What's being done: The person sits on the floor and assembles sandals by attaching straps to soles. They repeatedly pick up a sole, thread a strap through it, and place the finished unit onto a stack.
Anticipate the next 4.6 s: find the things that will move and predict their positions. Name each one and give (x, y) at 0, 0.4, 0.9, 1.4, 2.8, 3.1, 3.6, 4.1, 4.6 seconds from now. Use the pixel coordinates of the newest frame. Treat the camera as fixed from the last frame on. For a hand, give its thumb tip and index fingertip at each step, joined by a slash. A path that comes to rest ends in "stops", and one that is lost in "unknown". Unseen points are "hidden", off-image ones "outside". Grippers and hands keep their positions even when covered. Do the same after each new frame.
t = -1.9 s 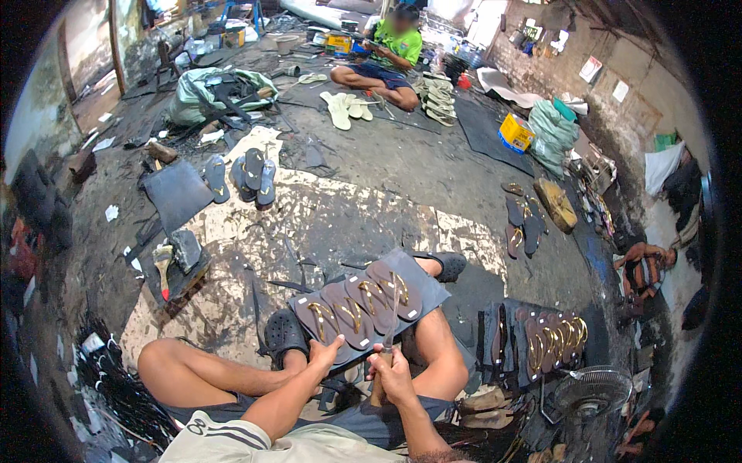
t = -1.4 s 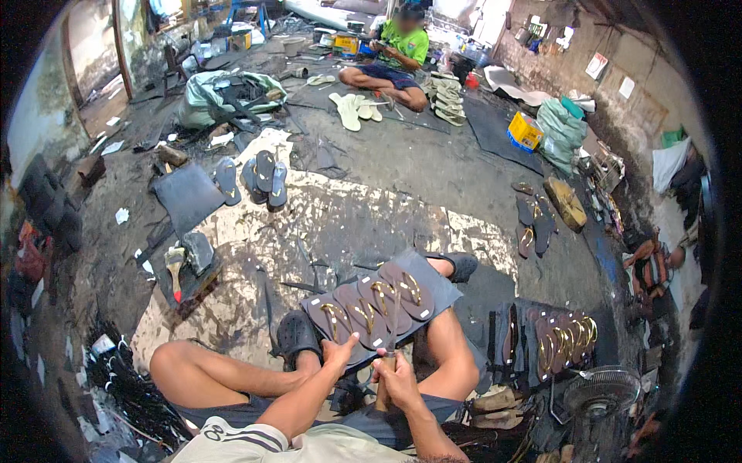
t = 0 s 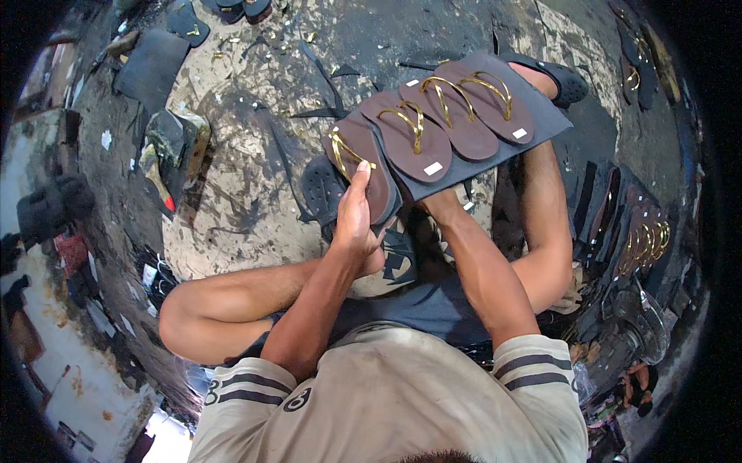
long knife with wooden handle: hidden (350, 139) (419, 177) (346, 306) (225, 368) (232, 387) (486, 142) (363, 227) (289, 249)
brown sandal with gold strap: (357, 168) (287, 199) (341, 283) (289, 362) (305, 379) (320, 399) (296, 318) (220, 281) (214, 289)
left hand: (365, 164)/(385, 166) (302, 222)/(325, 225) (278, 269)/(296, 241) (224, 326)/(252, 313) (263, 363)/(283, 339) (297, 395)/(309, 358) (172, 381)/(216, 348) (213, 334)/(218, 267) (229, 310)/(237, 280)
right hand: (390, 163)/(395, 149) (348, 156)/(353, 157) (375, 265)/(379, 226) (375, 327)/(368, 315) (298, 367)/(271, 352) (316, 391)/(289, 363) (426, 249)/(448, 187) (347, 277)/(362, 232) (323, 291)/(313, 259)

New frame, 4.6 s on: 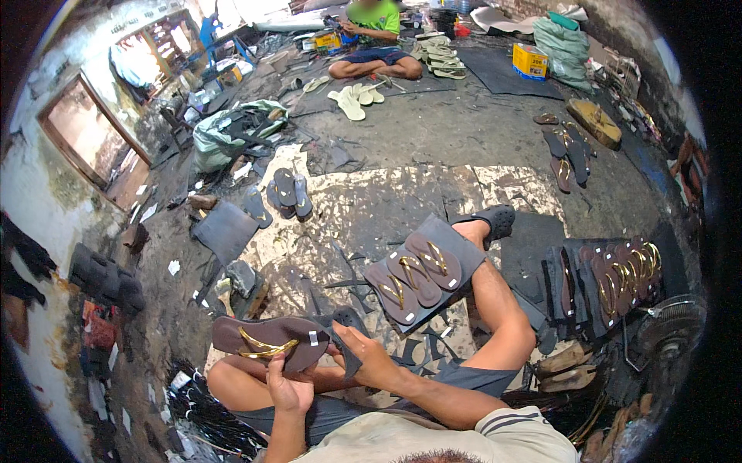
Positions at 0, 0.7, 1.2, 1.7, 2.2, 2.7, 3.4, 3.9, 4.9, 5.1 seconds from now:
brown sandal with gold strap: (271, 341) (264, 356) (264, 357) (264, 357) (263, 357) (263, 357) (263, 359) stops
left hand: (277, 356)/(286, 342) (270, 371)/(277, 358) (271, 371)/(277, 357) (269, 371)/(276, 357) (270, 371)/(277, 357) (269, 371)/(278, 356) (269, 372)/(276, 359) (268, 371)/(277, 358) (265, 370)/(275, 358) (262, 367)/(280, 356)
right hand: (338, 356)/(333, 321) (345, 370)/(322, 336) (339, 371)/(323, 336) (341, 370)/(322, 337) (346, 372)/(323, 338) (342, 372)/(322, 339) (346, 371)/(321, 340) (345, 373)/(321, 340) (342, 376)/(319, 342) (344, 380)/(316, 347)

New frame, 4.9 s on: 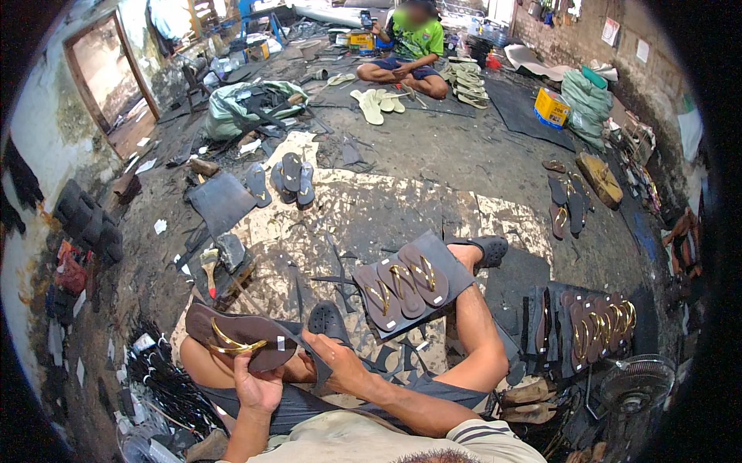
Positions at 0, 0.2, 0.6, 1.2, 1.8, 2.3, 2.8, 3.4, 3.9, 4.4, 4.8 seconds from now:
long knife with wooden handle: (301, 319) (301, 321) (301, 324) (301, 322) (312, 355) (279, 351) (215, 314) (306, 302) (298, 357) (258, 369) (301, 344)
brown sandal with gold strap: (240, 337) (238, 338) (236, 339) (244, 335) (249, 345) (248, 362) (238, 356) (291, 372) (271, 396) (281, 403) (298, 393)
left hand: (243, 349)/(255, 340) (242, 346)/(261, 338) (239, 344)/(258, 338) (247, 339)/(263, 329) (249, 353)/(265, 343) (254, 374)/(274, 361) (250, 378)/(265, 364) (272, 337)/(287, 334) (271, 360)/(283, 360) (293, 384)/(300, 381) (267, 372)/(304, 362)
right hand: (318, 369)/(304, 331) (320, 374)/(300, 336) (307, 371)/(297, 338) (307, 366)/(304, 331) (341, 374)/(326, 354) (315, 371)/(301, 357) (241, 328)/(236, 312) (301, 346)/(307, 332) (330, 371)/(316, 354) (315, 370)/(296, 356) (346, 357)/(311, 334)

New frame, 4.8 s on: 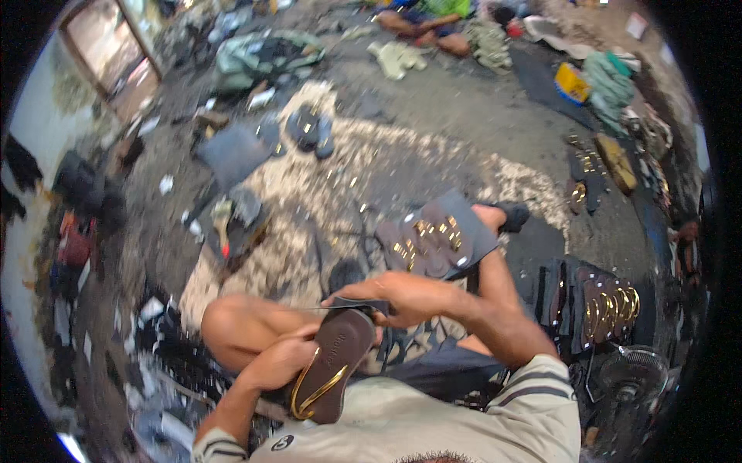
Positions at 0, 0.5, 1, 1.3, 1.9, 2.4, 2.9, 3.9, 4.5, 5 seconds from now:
long knife with wooden handle: (330, 307) (350, 295) (325, 266) (481, 237) (460, 280) (426, 287) (415, 270) (384, 225) (343, 318) (431, 228)
brown sandal with gold strap: (332, 365) (276, 285) (277, 302) (444, 224) hidden hidden hidden hidden hidden hidden
brown sandal with gold strap: (400, 248) (400, 248) (400, 248) (400, 248) (390, 258) (383, 262) (370, 268) (360, 286) (334, 371) (334, 308)
brown sandal with gold strap: (427, 238) (427, 238) (427, 238) (425, 241) (421, 246) (412, 241) (397, 242) (403, 254) stops
brown sandal with gold strap: (450, 231) (450, 231) (450, 231) (449, 233) (447, 237) (436, 224) (425, 229) (428, 246) stops
dark grey rubber sheet: (438, 236) (438, 236) (438, 236) (438, 236) (434, 249) (426, 245) stops
left hand: (299, 344)/(334, 327) (286, 280)/(295, 270) (293, 301)/(297, 296) (367, 250)/(374, 254) (394, 250)/(382, 256) (390, 248)/(389, 256) (374, 254)/(381, 261) (341, 278)/(350, 275) (345, 340)/(346, 338) (351, 313)/(347, 285)
right hand: (379, 321)/(342, 296) (355, 322)/(355, 289) (324, 300)/(323, 291) (466, 241)/(458, 245) (455, 294)/(455, 293) (427, 299)/(438, 297) (402, 282)/(397, 268) (372, 244)/(368, 244) (361, 333)/(354, 316) (406, 251)/(403, 247)

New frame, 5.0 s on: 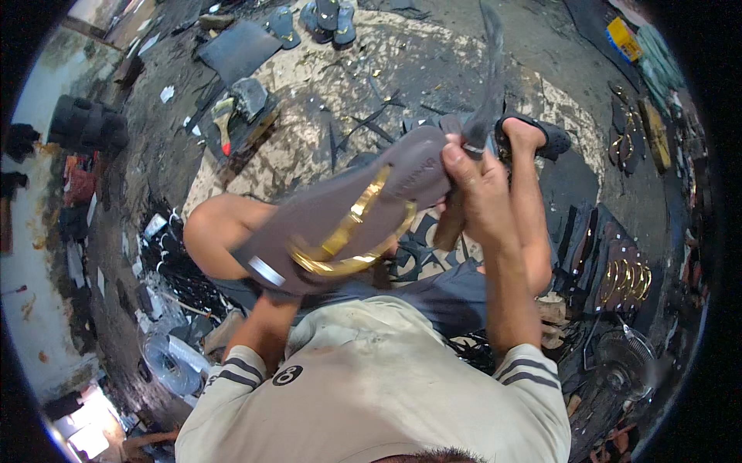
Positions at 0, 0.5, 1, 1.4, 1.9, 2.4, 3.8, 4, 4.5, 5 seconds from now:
long knife with wooden handle: (478, 127) (377, 202) (353, 200) (303, 201) (363, 135) (360, 264) (385, 164) (388, 220) (332, 197) (385, 182)
brown sandal with gold strap: (348, 214) (286, 187) (290, 216) (284, 213) (327, 220) (305, 277) (284, 166) (293, 178) (284, 218) (331, 182)
left hand: (369, 222)/(365, 186) (294, 174)/(317, 169) (307, 229)/(324, 215) (300, 226)/(318, 216) (329, 260)/(344, 215) (272, 213)/(296, 215) (303, 162)/(322, 149) (294, 167)/(316, 160) (291, 219)/(325, 212) (328, 197)/(345, 192)
right hand: (444, 150)/(439, 146) (391, 235)/(395, 215) (358, 223)/(355, 201) (338, 223)/(333, 201) (335, 185)/(338, 174) (376, 287)/(372, 270) (377, 209)/(382, 176) (399, 241)/(399, 215) (366, 235)/(358, 204) (376, 197)/(375, 212)

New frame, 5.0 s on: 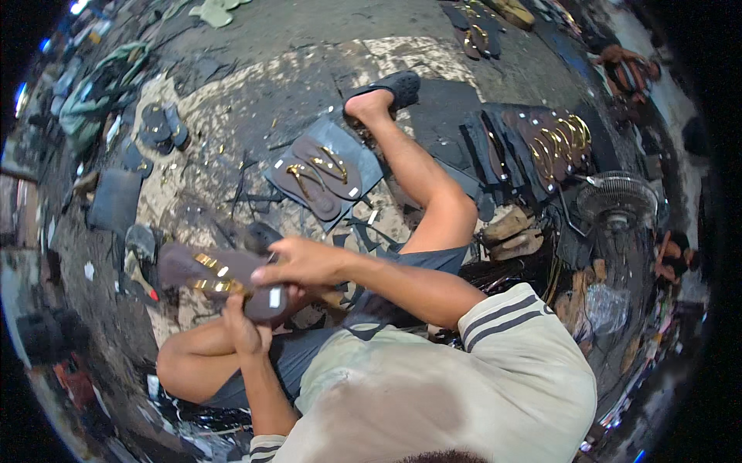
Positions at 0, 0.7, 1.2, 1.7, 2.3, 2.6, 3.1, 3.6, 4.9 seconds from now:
long knife with wooden handle: (261, 249) (301, 179) (356, 218) (319, 201) (283, 184) (256, 205) (285, 304) (211, 257) (255, 295)
brown sandal with gold strap: (304, 189) (283, 186) (295, 197) (299, 204) (267, 234) (266, 288) (270, 355) (267, 350) (291, 353)
brown sandal with gold strap: (328, 166) (312, 162) (318, 162) (323, 172) (332, 157) stops
dark grey rubber sheet: (325, 172) (318, 173) (330, 162) (337, 166) (339, 148) stops
left hand: (230, 289)/(245, 272) (318, 206)/(297, 215) (300, 188)/(317, 192) (303, 199)/(318, 208) (275, 246)/(288, 243) (217, 270)/(227, 255) (218, 326)/(232, 319) (244, 325)/(251, 311) (272, 330)/(283, 318)
right hand: (258, 268)/(274, 275) (295, 190)/(303, 175) (369, 235)/(378, 225) (324, 210)/(324, 203) (285, 197)/(294, 209) (259, 254)/(266, 241) (319, 309)/(303, 296) (242, 295)/(239, 281) (261, 306)/(244, 293)

